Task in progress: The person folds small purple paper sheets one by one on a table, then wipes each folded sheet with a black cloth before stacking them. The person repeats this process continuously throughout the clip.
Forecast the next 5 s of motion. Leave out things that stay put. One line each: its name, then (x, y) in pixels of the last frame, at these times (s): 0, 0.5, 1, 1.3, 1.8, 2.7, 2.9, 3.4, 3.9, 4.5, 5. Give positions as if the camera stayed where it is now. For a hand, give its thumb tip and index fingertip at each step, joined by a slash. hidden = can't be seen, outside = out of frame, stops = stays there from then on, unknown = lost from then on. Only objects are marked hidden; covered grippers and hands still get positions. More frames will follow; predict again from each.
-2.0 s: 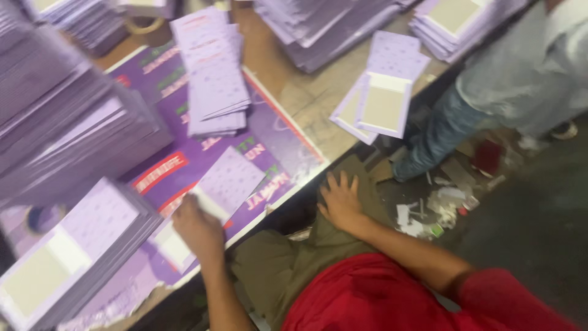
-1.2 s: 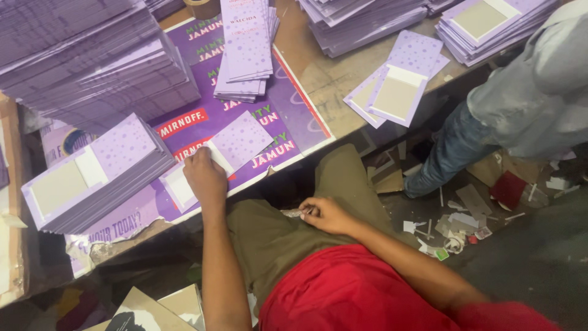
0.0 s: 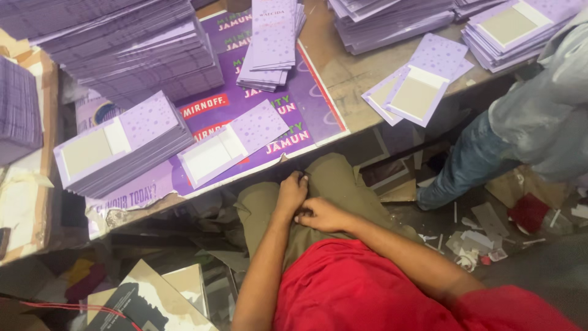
purple dotted paper sheet with white panel: (233, 144) (233, 144) (233, 144) (233, 144) (233, 144) (233, 144) (233, 144) (233, 144) (255, 145) (247, 137) (253, 135)
black cloth: hidden hidden hidden hidden (322, 86) (322, 86) (322, 86) (322, 86) (339, 114) (290, 125) (309, 121)
left hand: (305, 176)/(303, 173) (299, 183)/(297, 186) (297, 192)/(296, 192) (296, 193)/(296, 191) (296, 197)/(292, 194) (298, 203)/(297, 195) (299, 201)/(297, 195) (296, 194)/(294, 191) (256, 146)/(251, 139) (244, 143)/(238, 124) (272, 146)/(252, 128)
right hand: (298, 220)/(298, 217) (305, 208)/(305, 210) (301, 202)/(305, 200) (298, 206)/(305, 201) (296, 196)/(294, 177) (296, 215)/(280, 196) (293, 217)/(278, 197) (288, 212)/(271, 198) (320, 118)/(329, 95) (271, 134)/(276, 119) (308, 119)/(314, 111)

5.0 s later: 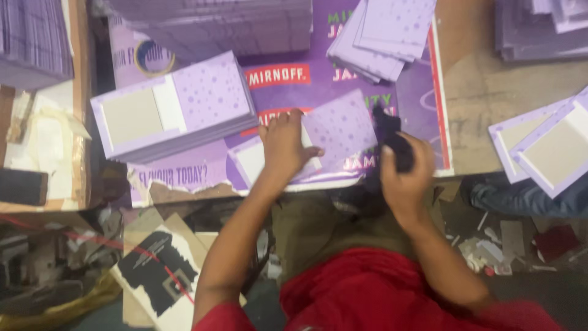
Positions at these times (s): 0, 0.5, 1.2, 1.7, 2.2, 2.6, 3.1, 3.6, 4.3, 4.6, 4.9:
purple dotted paper sheet with white panel: (302, 143) (301, 154) (296, 147) (308, 160) (300, 158) (306, 155) (303, 157) (307, 158) (304, 164) stops
black cloth: (386, 156) (340, 150) (485, 130) (490, 127) stops
left hand: (321, 154)/(302, 119) (315, 182)/(301, 163) (322, 171)/(285, 132) (328, 198)/(311, 143) (316, 137)/(307, 122) (321, 139)/(310, 120) (325, 139)/(316, 119) (324, 142)/(316, 121) (328, 147)/(317, 122) stops
right hand: (386, 150)/(399, 139) (297, 154)/(304, 131) (462, 128)/(500, 108) (350, 135)/(364, 110) (342, 141)/(351, 124) (331, 117)/(344, 96) (349, 136)/(357, 105) (340, 122)/(348, 100) (356, 169)/(373, 118) (343, 142)/(363, 104) (357, 174)/(381, 127)

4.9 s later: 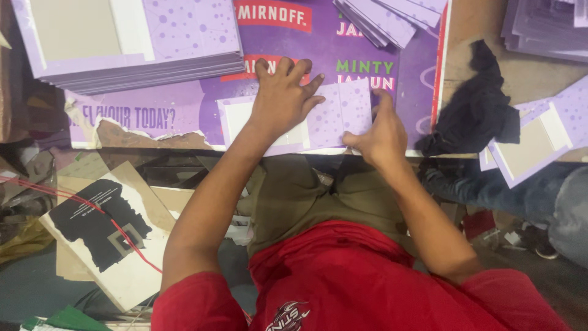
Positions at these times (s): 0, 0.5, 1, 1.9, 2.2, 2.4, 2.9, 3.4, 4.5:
purple dotted paper sheet with white panel: (295, 119) (295, 121) (296, 119) (306, 96) (312, 100) (307, 94) (306, 96) (310, 89) (306, 90)
left hand: (322, 102)/(320, 76) (321, 103)/(320, 79) (321, 98)/(312, 82) (313, 114)/(312, 89) (327, 129)/(315, 84) (315, 144)/(314, 70) (310, 132)/(304, 59) (311, 129)/(298, 66) (311, 129)/(302, 70)
right hand: (345, 137)/(378, 92) (343, 136)/(374, 88) (352, 122)/(367, 90) (331, 124)/(346, 81) (355, 104)/(383, 73) (361, 103)/(372, 77) (315, 74)/(327, 73) (320, 89)/(333, 91) (326, 100)/(335, 100)

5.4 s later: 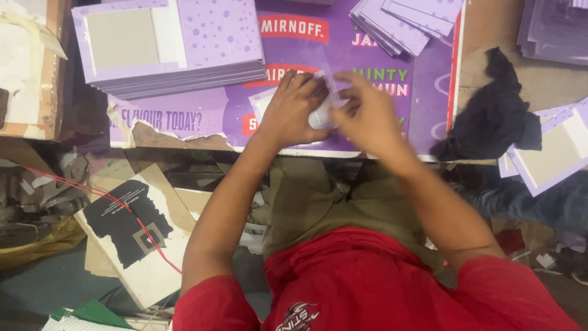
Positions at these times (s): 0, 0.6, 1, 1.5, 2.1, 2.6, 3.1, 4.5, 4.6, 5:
purple dotted paper sheet with white panel: (322, 103) (315, 93) (157, 26) (158, 35) stops
purple dotted paper sheet with white panel and brown strip: (427, 6) (427, 6) outside outside outside (345, 136) (347, 139) (321, 132) stops
left hand: (329, 133)/(327, 92) (306, 137)/(315, 59) (163, 74)/outside (200, 68)/outside (280, 92)/(286, 49) (266, 118)/(264, 101) (323, 102)/(327, 68) (341, 166)/(336, 98) (342, 165)/(335, 97) (344, 162)/(327, 104)
right hand: (337, 114)/(341, 82) (406, 137)/(415, 102) (425, 3)/(450, 0) (424, 14)/(447, 11) (449, 90)/(448, 78) (400, 153)/(393, 146) (341, 127)/(345, 125) (344, 110)/(371, 84) (343, 98)/(369, 71) (362, 142)/(376, 124)

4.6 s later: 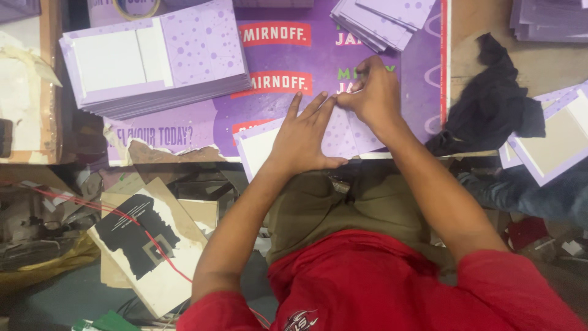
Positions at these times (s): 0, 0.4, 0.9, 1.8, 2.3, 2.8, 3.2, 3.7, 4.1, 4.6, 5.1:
purple dotted paper sheet with white panel and brown strip: (312, 135) (313, 135) (335, 126) (328, 121) (323, 119) (319, 122) (319, 121) (321, 121) (222, 80) (152, 54) (139, 63)
purple dotted paper sheet with white panel: (397, 7) (397, 7) (397, 7) (397, 7) (397, 7) (397, 7) (397, 7) (397, 7) (397, 7) (397, 7) outside
left hand: (343, 166)/(330, 99) (345, 163)/(323, 106) (342, 156)/(328, 117) (296, 144)/(268, 128) (289, 138)/(275, 124) (282, 138)/(271, 121) (281, 134)/(268, 118) (282, 135)/(268, 115) (177, 122)/(123, 104) (92, 71)/(19, 46) (111, 95)/(73, 83)
right hand: (340, 99)/(363, 70) (363, 140)/(375, 122) (356, 142)/(362, 130) (339, 103)/(351, 102) (332, 106)/(346, 101) (336, 123)/(342, 105) (339, 133)/(334, 98) (336, 110)/(342, 89) (372, 80)/(385, 73) (431, 3)/(427, 18) (418, 15)/(433, 3)

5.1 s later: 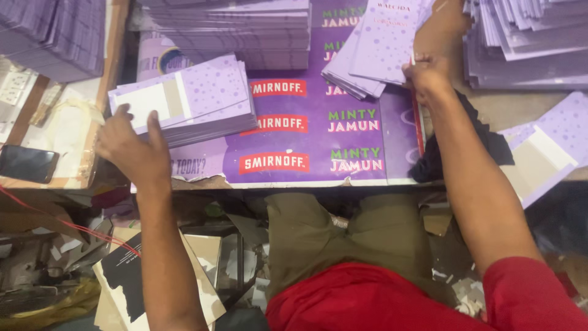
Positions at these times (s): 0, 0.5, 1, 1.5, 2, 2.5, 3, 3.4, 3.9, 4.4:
purple dotted paper sheet with white panel: (388, 26) (394, 21) (403, 18) (449, 19) (383, 182) (352, 154) (316, 154) (315, 148) (311, 143) (308, 141)
left hand: (154, 117)/(129, 107) (298, 146)/(288, 136) (382, 88)/(357, 58) (350, 100)/(344, 87) (343, 186)/(334, 157) (323, 151)/(327, 145) (309, 183)/(308, 176) (355, 175)/(333, 137) (348, 166)/(332, 132) (331, 162)/(333, 135)
right hand: (402, 66)/(413, 57) (399, 72)/(408, 71) (402, 66)/(410, 64) (442, 120)/(439, 100) (429, 179)/(416, 175) (386, 147)/(402, 113) (366, 152)/(374, 132) (357, 156)/(374, 131) (339, 130)/(354, 104) (342, 152)/(363, 125)

